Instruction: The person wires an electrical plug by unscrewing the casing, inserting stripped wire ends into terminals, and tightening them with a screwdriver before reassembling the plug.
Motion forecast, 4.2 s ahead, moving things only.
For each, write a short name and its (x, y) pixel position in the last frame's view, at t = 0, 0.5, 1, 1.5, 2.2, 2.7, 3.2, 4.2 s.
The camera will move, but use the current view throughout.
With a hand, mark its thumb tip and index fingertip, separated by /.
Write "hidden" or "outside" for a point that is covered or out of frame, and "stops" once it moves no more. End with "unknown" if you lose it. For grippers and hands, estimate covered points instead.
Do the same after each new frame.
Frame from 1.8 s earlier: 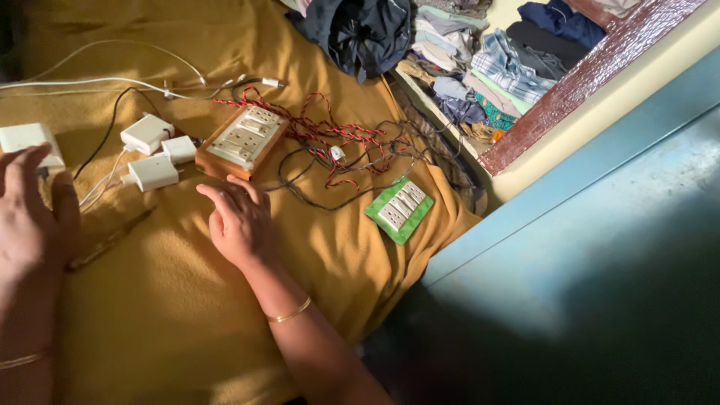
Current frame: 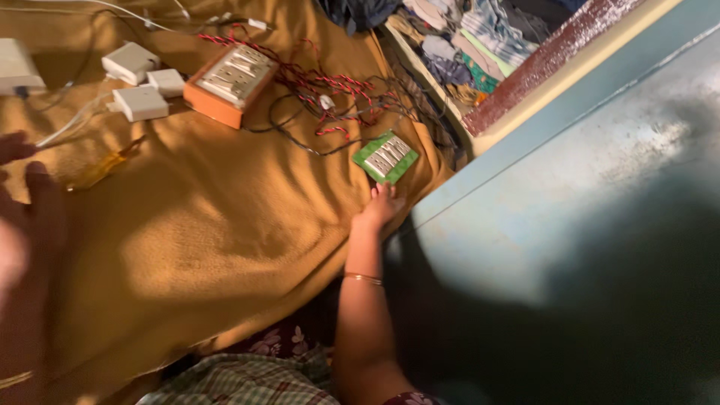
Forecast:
white two-pin plug: (326, 102) (326, 102) (326, 102) (337, 106) (322, 176) (129, 297) outside outside
orange extension socket box: (232, 83) (232, 83) (232, 83) (232, 83) (232, 83) (232, 83) (232, 83) (246, 92)
red and black twisted cord: (326, 88) (326, 88) (326, 88) (338, 82) (332, 90) (262, 110) (231, 148) (289, 187)
left hand: (35, 171)/(25, 155) (33, 195)/(32, 182) (119, 219)/(112, 211) (129, 214)/(122, 206) (121, 214)/(114, 210) (108, 301)/(119, 260) outside outside/(19, 284)
right hand: (387, 183)/(400, 186) (388, 179)/(398, 176) (283, 142)/(278, 136) (337, 106)/(343, 102) (311, 174)/(325, 167) (131, 313)/(137, 286) (137, 343)/(103, 286) (273, 136)/(278, 123)

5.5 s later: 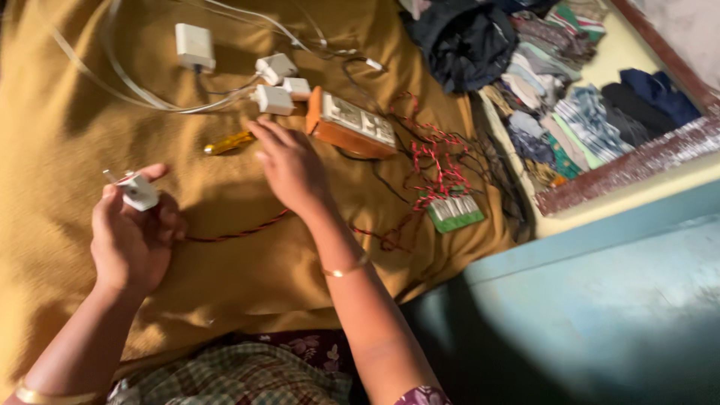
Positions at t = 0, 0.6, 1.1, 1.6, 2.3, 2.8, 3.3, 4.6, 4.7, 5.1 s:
white two-pin plug: (137, 191) (144, 181) (243, 99) (289, 85) (292, 90) (299, 92) (299, 93) (288, 121) (292, 118) (291, 111)
yellow screwdriver: (231, 143) (259, 148) (339, 118) (332, 143) (301, 158) (301, 160) (302, 166) (294, 133) (298, 138) (321, 131)
red and black twisted cord: (388, 240) (383, 228) (393, 209) (395, 188) (404, 191) (408, 191) (408, 191) (407, 219) (408, 216) (408, 206)
left hand: (108, 182)/(156, 171) (142, 191)/(166, 173) (242, 100)/(254, 98) (283, 71)/(311, 87) (278, 65)/(307, 95) (287, 70)/(309, 101) (289, 73)/(307, 102) (293, 102)/(273, 133) (294, 101)/(283, 134) (294, 114)/(305, 115)
right hand: (265, 158)/(255, 127) (242, 150)/(251, 135) (329, 111)/(333, 105) (335, 119)/(331, 103) (312, 122)/(293, 112) (316, 123)/(295, 113) (315, 130)/(304, 133) (308, 141)/(309, 128) (307, 140)/(307, 124) (323, 122)/(320, 108)

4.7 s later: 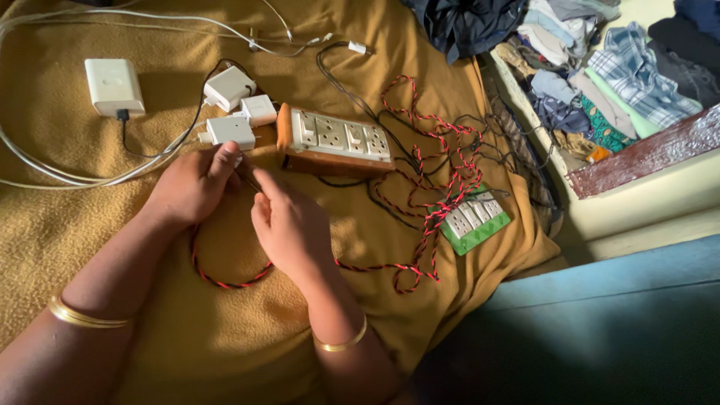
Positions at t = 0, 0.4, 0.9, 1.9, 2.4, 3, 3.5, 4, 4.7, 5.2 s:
white two-pin plug: (237, 162) (233, 154) (236, 172) (247, 182) (246, 181) (243, 180) (237, 177) stops
yellow screwdriver: (252, 183) (272, 175) (256, 120) (229, 139) (241, 134) (242, 130) (241, 130) (249, 134) stops
red and black twisted cord: (411, 267) (409, 259) (383, 199) (389, 194) (393, 195) (393, 194) (387, 192) stops
left hand: (231, 143)/(232, 182) (237, 159)/(255, 153) (208, 158)/(253, 151) (228, 170)/(260, 164) (226, 170)/(258, 164) (221, 168)/(254, 163) (202, 160)/(253, 160) (199, 158)/(252, 159) stops
right hand: (258, 202)/(254, 177) (272, 181)/(262, 163) (235, 120)/(253, 79) (246, 133)/(239, 112) (261, 126)/(261, 102) (266, 121)/(267, 107) (263, 122)/(259, 107) (267, 125)/(272, 102) (263, 126)/(267, 108) (269, 127)/(276, 110)

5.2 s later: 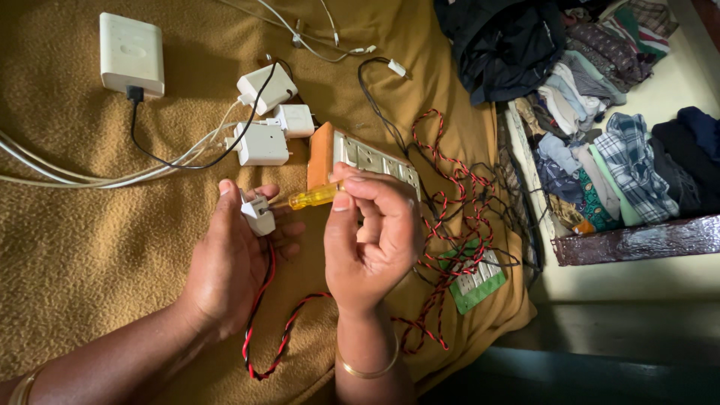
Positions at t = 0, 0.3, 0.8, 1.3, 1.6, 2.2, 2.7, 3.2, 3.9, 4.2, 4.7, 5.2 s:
yellow screwdriver: (313, 197) (308, 200) (303, 197) (305, 198) (298, 201) (303, 205) (303, 201) (310, 199) (309, 198) (309, 200) (310, 200) (311, 206)
right hand: (340, 193)/(359, 180) (336, 192)/(358, 182) (325, 190)/(345, 184) (327, 191)/(344, 190) (320, 193)/(342, 191) (328, 196)/(358, 186) (327, 199)/(348, 188) (334, 199)/(350, 188) (342, 199)/(354, 189) (337, 197)/(354, 187) (340, 198)/(352, 192) (351, 198)/(340, 198)

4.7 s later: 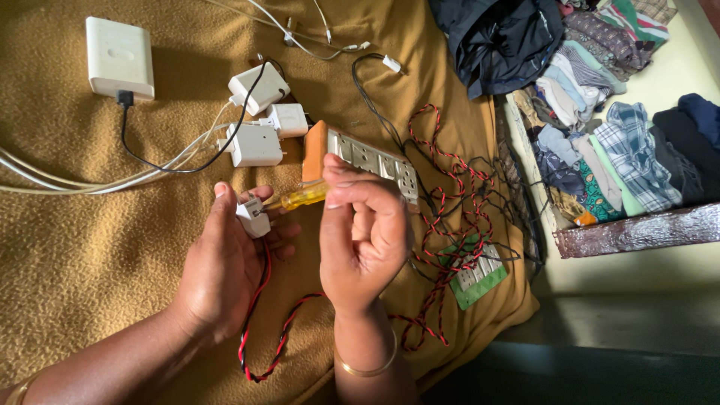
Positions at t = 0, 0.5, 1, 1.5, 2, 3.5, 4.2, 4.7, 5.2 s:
white two-pin plug: (253, 217) (254, 217) (254, 217) (252, 216) (255, 217) (251, 217) (253, 214) (253, 205) (261, 197)
yellow screwdriver: (302, 197) (302, 203) (297, 205) (301, 193) (304, 199) (301, 193) (339, 205) (288, 205) (297, 182)
red and black twisted cord: (435, 282) (436, 283) (436, 283) (436, 282) (435, 283) (436, 283) (437, 281) (438, 286) (440, 299)
left hand: (218, 187)/(272, 197) (218, 188)/(273, 196) (220, 188)/(275, 196) (218, 188)/(272, 196) (220, 190)/(272, 197) (215, 188)/(270, 195) (217, 186)/(275, 191) (203, 179)/(273, 175) (187, 164)/(262, 164)
right hand: (332, 194)/(344, 187) (344, 194)/(332, 194) (329, 196)/(322, 173) (321, 184)/(330, 158) (332, 189)/(328, 169) (324, 196)/(342, 171) (356, 199)/(358, 163) (240, 223)/(253, 188) (269, 200)/(260, 172)

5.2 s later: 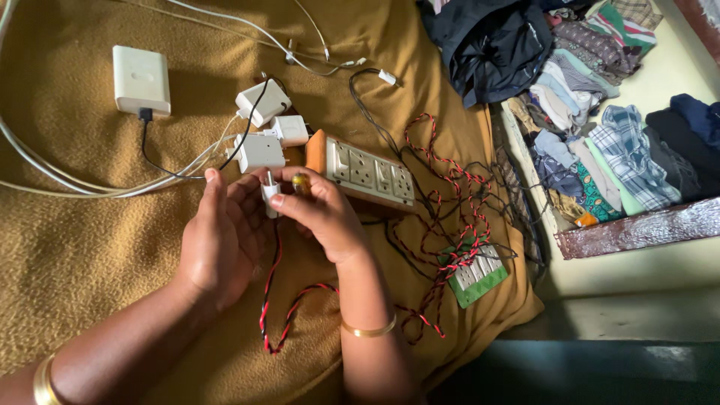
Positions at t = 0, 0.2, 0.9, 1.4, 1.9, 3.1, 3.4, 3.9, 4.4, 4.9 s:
white two-pin plug: (271, 198) (274, 200) (298, 243) (295, 243) (292, 224) (291, 213) (288, 210) (285, 209) (272, 211) (266, 203)
white plug cover: hidden hidden hidden hidden hidden hidden hidden hidden (289, 211) (303, 204)
yellow screwdriver: (302, 183) (303, 186) (330, 229) (330, 228) (335, 224) (340, 234) (340, 235) (328, 221) (319, 212) (332, 206)
red and black twisted cord: (435, 281) (443, 300) (441, 352) (444, 350) (445, 332) (444, 310) (443, 310) (433, 311) stops
left hand: (208, 171)/(271, 171) (233, 178)/(266, 174) (221, 294)/(235, 243) (246, 325)/(222, 242) (291, 233)/(292, 212) (280, 225)/(294, 195) (276, 224)/(290, 193) (279, 223)/(288, 204) (275, 218)/(278, 203) (270, 204)/(274, 190)
right hand: (278, 200)/(270, 177) (284, 200)/(272, 180) (316, 247)/(289, 223) (309, 252)/(292, 222) (296, 239)/(312, 212) (297, 240)/(315, 214) (299, 235)/(306, 215) (293, 230)/(301, 201) (303, 221)/(294, 205) (315, 213)/(309, 197)

